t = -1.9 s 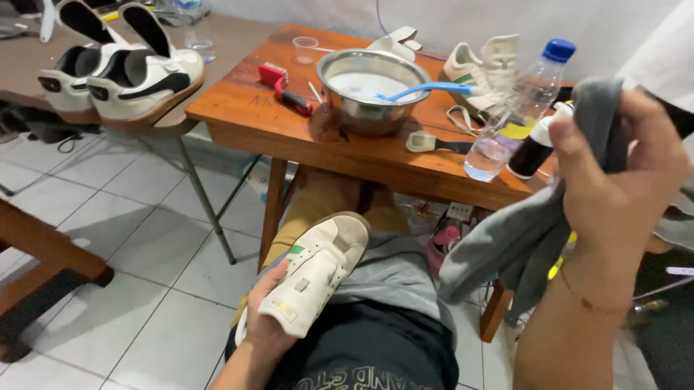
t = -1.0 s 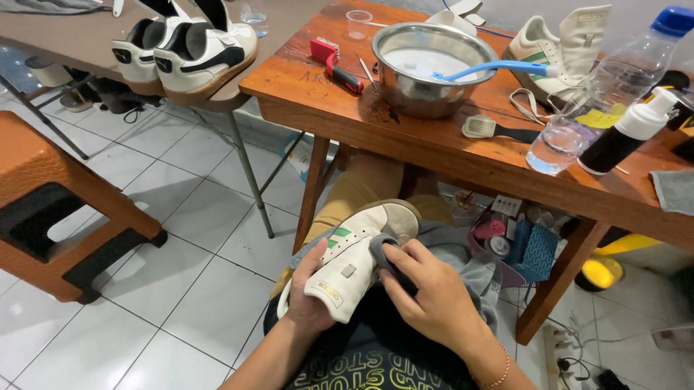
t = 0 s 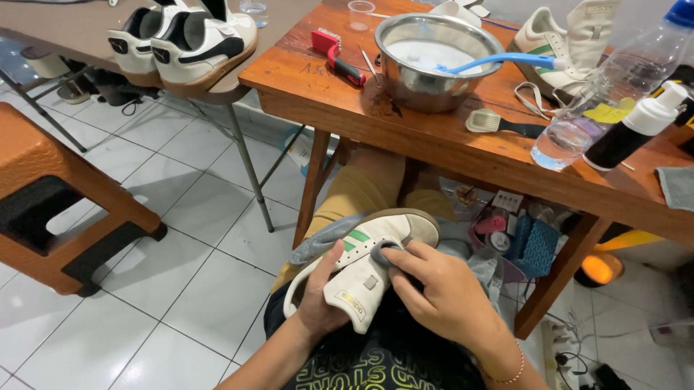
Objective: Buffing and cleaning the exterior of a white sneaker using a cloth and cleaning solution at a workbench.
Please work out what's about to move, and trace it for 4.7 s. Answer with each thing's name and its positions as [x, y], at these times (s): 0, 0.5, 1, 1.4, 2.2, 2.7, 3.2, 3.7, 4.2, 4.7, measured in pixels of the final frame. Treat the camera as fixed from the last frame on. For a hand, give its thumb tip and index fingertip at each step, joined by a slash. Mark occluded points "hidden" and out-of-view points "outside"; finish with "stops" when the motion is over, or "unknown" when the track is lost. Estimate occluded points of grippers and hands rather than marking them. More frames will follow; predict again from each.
white sneaker with green stripes: [361, 263] [353, 277] [354, 274] [352, 256] stops
grey cleaning cloth: [384, 255] [392, 276] [384, 273] [385, 259] [382, 266] [388, 257] [382, 266] [378, 270] [386, 256] [377, 263]
left hand: [341, 241]/[381, 240] [366, 335]/[383, 275] [372, 302]/[399, 275] [388, 316]/[380, 258] [384, 309]/[389, 264] [387, 304]/[388, 259] [389, 304]/[395, 260] [388, 304]/[396, 271] [389, 305]/[390, 257] [378, 297]/[396, 267]
right hand: [394, 273]/[381, 254] [404, 291]/[388, 281] [395, 290]/[379, 276] [396, 279]/[383, 260] [394, 282]/[382, 276] [399, 273]/[388, 263] [394, 282]/[383, 272] [390, 287]/[379, 277] [396, 276]/[388, 263] [386, 284]/[377, 271]

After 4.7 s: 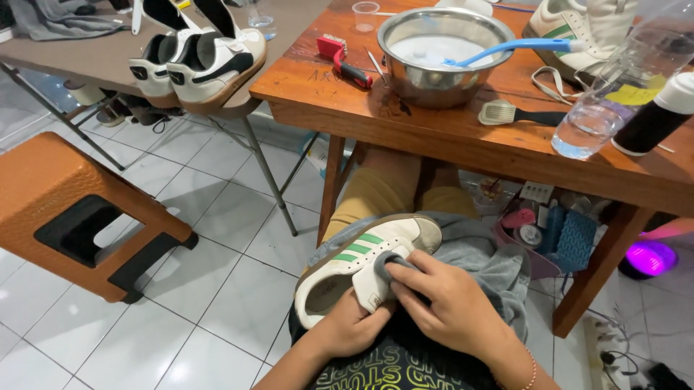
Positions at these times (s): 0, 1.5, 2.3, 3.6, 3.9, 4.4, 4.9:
grey cleaning cloth: [387, 265] [383, 280] [381, 282] [381, 286] [405, 253] [394, 265] [389, 270]
left hand: [391, 300]/[408, 269] [399, 305]/[414, 276] [398, 303]/[413, 275] [398, 304]/[411, 279] [408, 315]/[403, 256] [388, 309]/[396, 272] [391, 306]/[412, 278]
right hand: [396, 287]/[388, 274] [394, 299]/[381, 286] [393, 303]/[380, 290] [394, 303]/[380, 290] [409, 267]/[404, 249] [402, 282]/[394, 270] [398, 287]/[389, 275]

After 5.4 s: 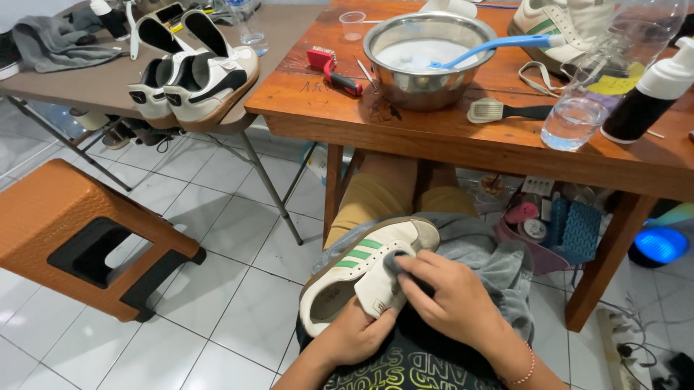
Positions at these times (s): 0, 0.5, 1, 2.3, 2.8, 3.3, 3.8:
grey cleaning cloth: [396, 262] [398, 262] [398, 260] [399, 258] [396, 262] [394, 262] [383, 280]
left hand: [398, 302]/[408, 264] [398, 306]/[407, 265] [400, 304]/[409, 265] [393, 295]/[394, 258] [394, 296]/[401, 260] [394, 304]/[402, 296] [394, 308]/[396, 306]
right hand: [404, 278]/[395, 264] [405, 277]/[397, 263] [406, 276]/[398, 260] [405, 273]/[399, 254] [402, 279]/[396, 263] [400, 281]/[394, 262] [391, 299]/[380, 285]

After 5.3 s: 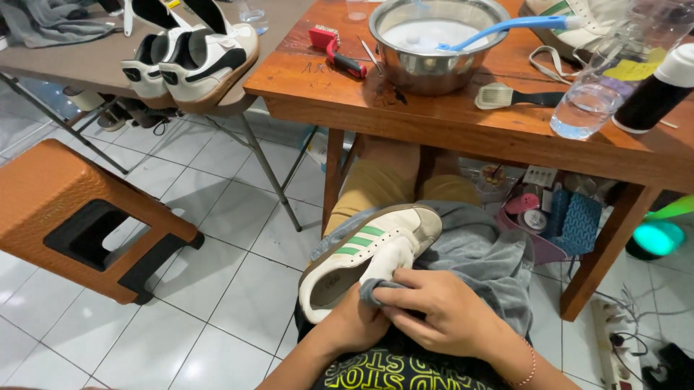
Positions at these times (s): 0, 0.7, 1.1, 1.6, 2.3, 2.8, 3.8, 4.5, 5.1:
white sneaker with green stripes: [369, 252] [371, 253] [370, 254] [367, 255] [364, 255] [363, 258] [360, 264] stops
grey cleaning cloth: [374, 291] [377, 286] [379, 280] [395, 255] [392, 260] [415, 245] [410, 260] [405, 263] [405, 256]
left hand: [394, 291]/[405, 274] [395, 292]/[408, 273] [395, 290]/[410, 269] [395, 290]/[412, 265] [389, 285]/[386, 292] [391, 291]/[392, 279] [385, 289]/[391, 294] [387, 290]/[394, 287] [390, 293]/[395, 288]
right hand: [388, 306]/[373, 302] [390, 301]/[377, 295] [394, 293]/[377, 283] [403, 275]/[394, 258] [398, 280]/[392, 265] [422, 258]/[417, 247] [421, 265]/[411, 268] [417, 268]/[408, 274] [415, 265]/[406, 263]

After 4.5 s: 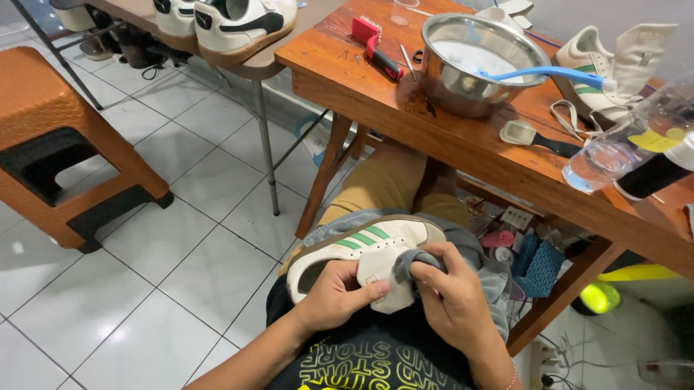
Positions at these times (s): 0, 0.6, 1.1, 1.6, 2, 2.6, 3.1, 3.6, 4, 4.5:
grey cleaning cloth: [412, 263] [412, 257] [410, 259] [395, 280] [395, 280] [395, 271] [413, 266] [404, 271] [404, 272] [401, 279]
left hand: [387, 285]/[392, 285] [389, 289]/[394, 286] [393, 297]/[388, 296] [399, 300]/[395, 300] [400, 300]/[398, 296] [400, 297]/[394, 297] [396, 291]/[396, 285] [375, 265]/[359, 291] [372, 261]/[354, 291] [368, 258]/[357, 290]
right hand: [423, 270]/[412, 274] [420, 267]/[411, 264] [420, 272]/[411, 262] [409, 293]/[394, 285] [407, 291]/[394, 285] [408, 286]/[395, 276] [427, 283]/[412, 271] [415, 286]/[402, 278] [415, 288]/[402, 283] [409, 291]/[400, 286]

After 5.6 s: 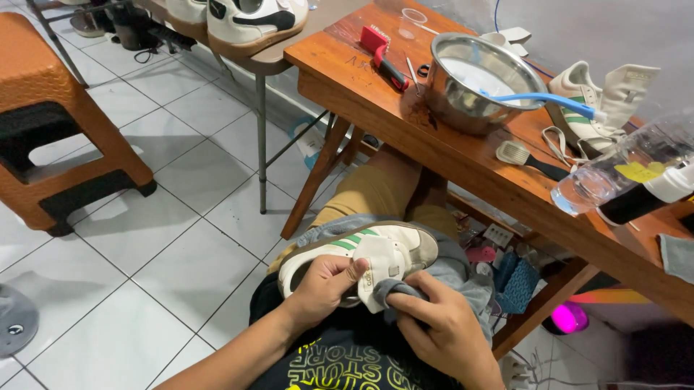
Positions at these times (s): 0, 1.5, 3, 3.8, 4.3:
grey cleaning cloth: [393, 291] [404, 279] [397, 277] [405, 279] [394, 295]
left hand: [365, 260]/[347, 291] [364, 256]/[342, 285] [363, 263]/[360, 287] stops
right hand: [401, 305]/[389, 299] [410, 292]/[403, 291] [401, 292]/[400, 284] [412, 291]/[404, 288] [403, 307]/[393, 304]

